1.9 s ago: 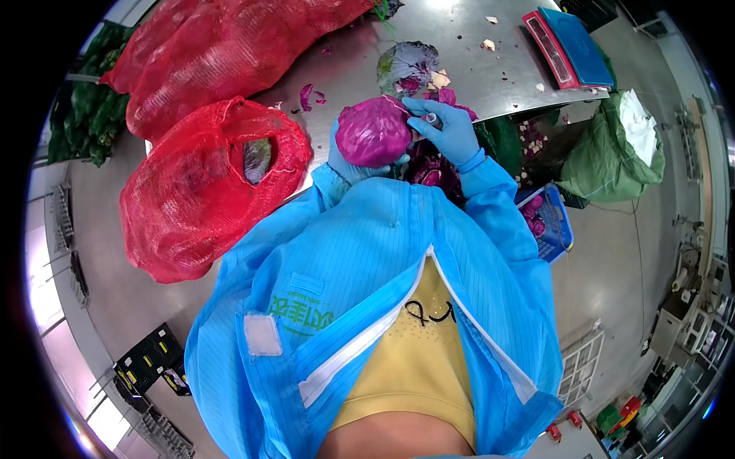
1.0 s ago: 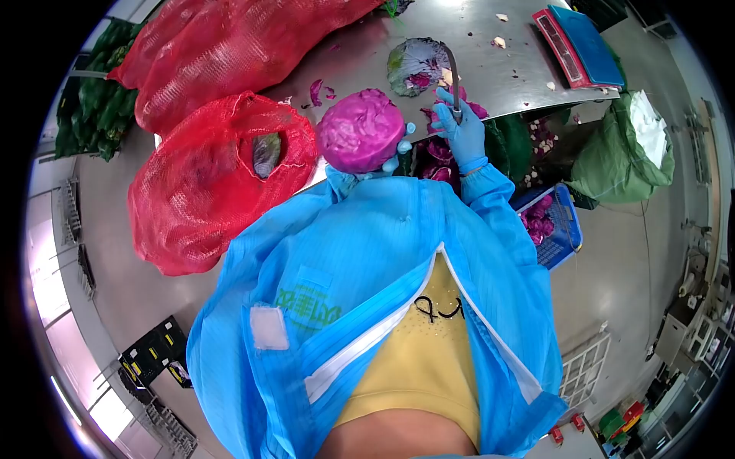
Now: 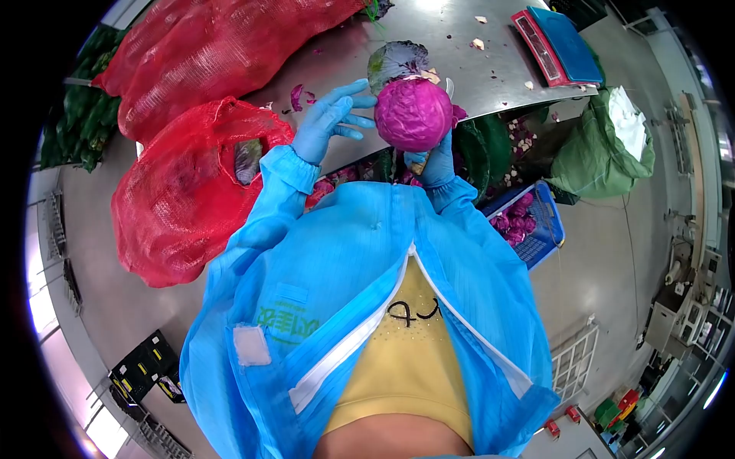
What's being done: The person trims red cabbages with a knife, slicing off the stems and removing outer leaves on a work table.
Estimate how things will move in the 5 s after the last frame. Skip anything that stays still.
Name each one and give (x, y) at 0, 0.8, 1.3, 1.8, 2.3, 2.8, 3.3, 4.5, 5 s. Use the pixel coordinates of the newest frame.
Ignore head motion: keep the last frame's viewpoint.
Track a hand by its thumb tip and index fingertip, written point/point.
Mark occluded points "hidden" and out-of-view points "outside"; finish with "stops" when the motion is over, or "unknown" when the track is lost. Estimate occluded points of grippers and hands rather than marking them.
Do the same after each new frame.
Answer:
bright purple peeled cabbage: (413, 114) (405, 123) (394, 132) (397, 147) (383, 142) (385, 147) (390, 151) (386, 134) (380, 132)
trimming knife: (449, 92) (445, 93) (463, 88) (417, 103) (446, 119) (405, 143) (406, 155) (435, 132) (421, 122)
left hand: (349, 99)/(365, 86) (372, 112)/(379, 97) (367, 128)/(387, 103) (374, 127)/(399, 123) (364, 137)/(386, 112) (381, 162)/(374, 116) (375, 174)/(382, 124) (392, 169)/(374, 105) (387, 164)/(368, 100)
right hand: (445, 121)/(418, 121) (441, 127)/(411, 120) (440, 117)/(433, 87) (408, 119)/(410, 111) (429, 119)/(438, 109) (421, 157)/(434, 152) (433, 162)/(441, 156) (402, 156)/(422, 135) (396, 153)/(415, 122)

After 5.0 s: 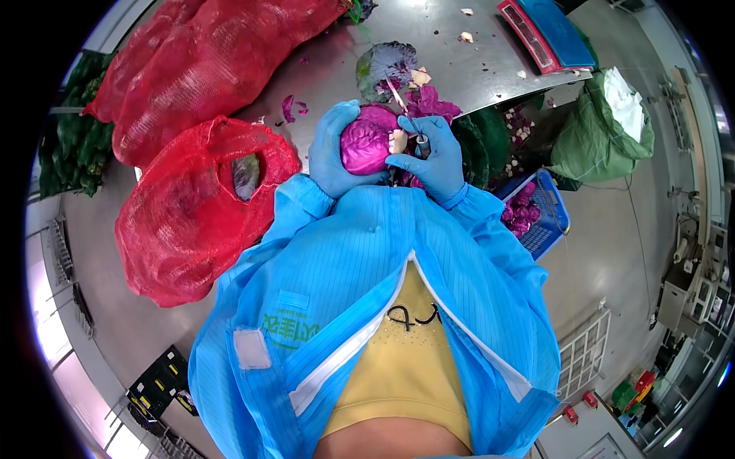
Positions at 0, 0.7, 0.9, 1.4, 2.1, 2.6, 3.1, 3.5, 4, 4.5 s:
bright purple peeled cabbage: (372, 140) (367, 140) (371, 141) (374, 137) (367, 134) (365, 133) (362, 133) (365, 131) (378, 149) (397, 143)
trimming knife: (413, 126) (416, 126) (413, 129) (425, 127) (424, 131) (373, 125) (436, 124) (443, 100) (409, 128) (383, 136)
left hand: (383, 171)/(356, 110) (383, 167)/(346, 108) (386, 168)/(349, 109) (392, 163)/(351, 109) (388, 157)/(345, 108) unknown
right hand: (390, 160)/(407, 127) (386, 147)/(408, 121) (387, 144)/(406, 118) (394, 140)/(413, 125) (397, 141)/(415, 132) (377, 150)/(388, 134) (409, 127)/(422, 114) (430, 116)/(442, 110) (395, 147)/(395, 120) (402, 144)/(405, 131)

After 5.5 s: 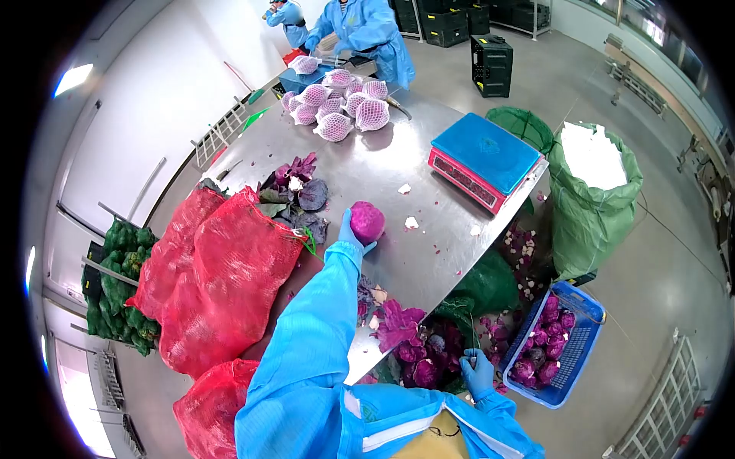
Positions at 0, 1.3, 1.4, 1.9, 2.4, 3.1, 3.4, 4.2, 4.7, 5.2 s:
bright purple peeled cabbage: (366, 221) (387, 185) stops
trimming knife: (473, 347) (495, 360) (502, 363) (490, 374) (475, 388) (388, 381) (373, 377) (333, 359) (337, 354) (315, 362)
dusky red cabbage: (272, 394) (272, 394) (272, 394) (272, 394) (272, 394) (272, 394) (272, 394) (262, 389) (264, 387) (259, 383)
open red mesh sack: (215, 411) (215, 411) (215, 411) (215, 411) (215, 411) (215, 411) (234, 426) (228, 421) (230, 416) (231, 415)
left hand: (349, 208)/(358, 216) (432, 375)/(426, 344) (431, 375)/(417, 342) (435, 370)/(419, 330) (422, 374)/(410, 337) (285, 377)/(291, 373) (255, 404)/(249, 415) (245, 405)/(237, 409) (242, 383)/(235, 383) (251, 399)/(253, 403)
right hand: (462, 361)/(465, 355) (482, 373)/(485, 367) (487, 378)/(490, 372) (471, 382)/(480, 374) (463, 386)/(472, 372) (380, 390)/(374, 371) (368, 391)/(363, 378) (328, 369)/(323, 349) (333, 363)/(333, 346) (317, 375)/(313, 361)

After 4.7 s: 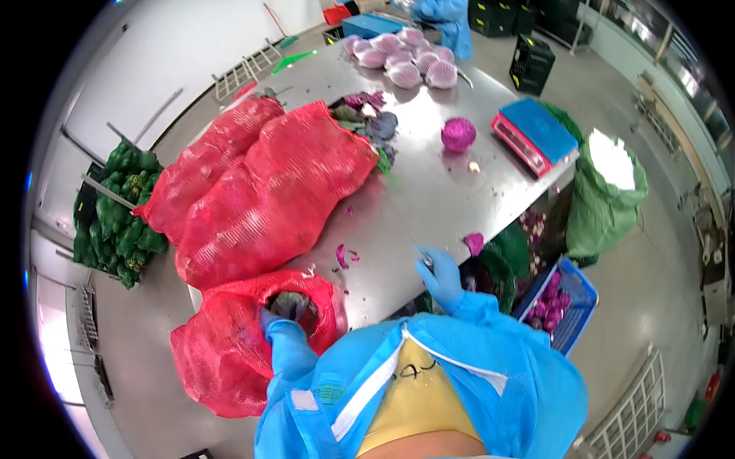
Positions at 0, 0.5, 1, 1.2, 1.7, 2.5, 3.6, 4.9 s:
trimming knife: (424, 257) (405, 261) (365, 276) (389, 275) (349, 254) (444, 240) (456, 243) (493, 246)
dusky red cabbage: (293, 310) (286, 306) (293, 291) (286, 288) (311, 278) (412, 258) (424, 252) (418, 263)
broad green cabbage leaf: hidden hidden hidden hidden (286, 265) (378, 219) stops
left hand: (265, 306)/(254, 306) (270, 325)/(269, 331) (295, 330)/(287, 328) (279, 323)/(270, 323) (288, 312)/(284, 307) (388, 275)/(377, 262) (422, 247)/(420, 215) (398, 256)/(400, 237)
right hand: (418, 266)/(419, 250) (404, 275)/(403, 259) (368, 287)/(362, 271) (379, 285)/(374, 270) (343, 265)/(341, 256) (434, 249)/(433, 246) (441, 259)/(443, 250) (476, 254)/(478, 248)

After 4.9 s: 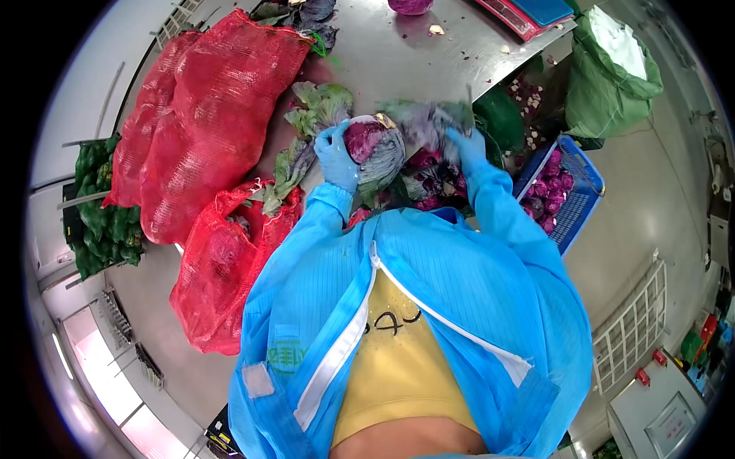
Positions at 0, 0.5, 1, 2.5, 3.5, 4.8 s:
trimming knife: (470, 118) (418, 141) (385, 131) (408, 152) (418, 153) hidden
dusky red cabbage: (373, 149) (373, 149) (371, 146) (375, 150) (334, 167) (342, 167)
cabbage stem end with outer leaves: (387, 123) (385, 127) (383, 126) (391, 133) (387, 142) hidden
left hand: (347, 145)/(343, 124) (368, 150)/(344, 123) (376, 151)/(348, 128) (393, 166)/(363, 132) (344, 191)/(299, 157) (362, 191)/(307, 158)
right hand: (448, 129)/(452, 122) (416, 156)/(421, 148) (395, 147)/(406, 142) (413, 166)/(420, 160) (415, 162)/(424, 157) (368, 166)/(371, 146)

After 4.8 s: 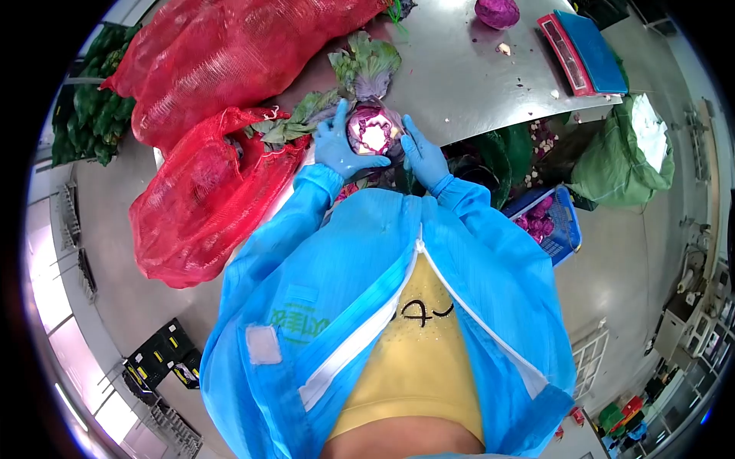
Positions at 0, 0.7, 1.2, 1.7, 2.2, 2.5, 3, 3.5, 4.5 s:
trimming knife: hidden (430, 105) (454, 121) (422, 126) (415, 119) (416, 111) (429, 99) (464, 131) (408, 106)
dusky red cabbage: (373, 131) (403, 131) (362, 142) (386, 133) (390, 126) (398, 125) (394, 125) (365, 122) (393, 122)
thin pale purple leaf strip: hidden (424, 120) (424, 133) (440, 128) (429, 100) (425, 89) (425, 89) (425, 89) hidden
magenta cabbage leaf piece: hidden hidden hidden hidden hidden hidden (415, 102) (438, 132) (457, 127)
left hand: (384, 161)/(342, 107) (416, 158)/(382, 108) (363, 166)/(331, 128) (385, 167)/(354, 112) (398, 160)/(367, 94) (400, 157)/(390, 93) (397, 156)/(379, 98) (377, 139)/(326, 102) (396, 152)/(381, 89)
right hand: (400, 140)/(407, 123) (429, 123)/(431, 112) (441, 131)/(445, 132) (414, 142)/(422, 128) (405, 140)/(422, 117) (415, 128)/(425, 110) (422, 106)/(427, 104) (446, 134)/(459, 128) (411, 116)/(416, 107)

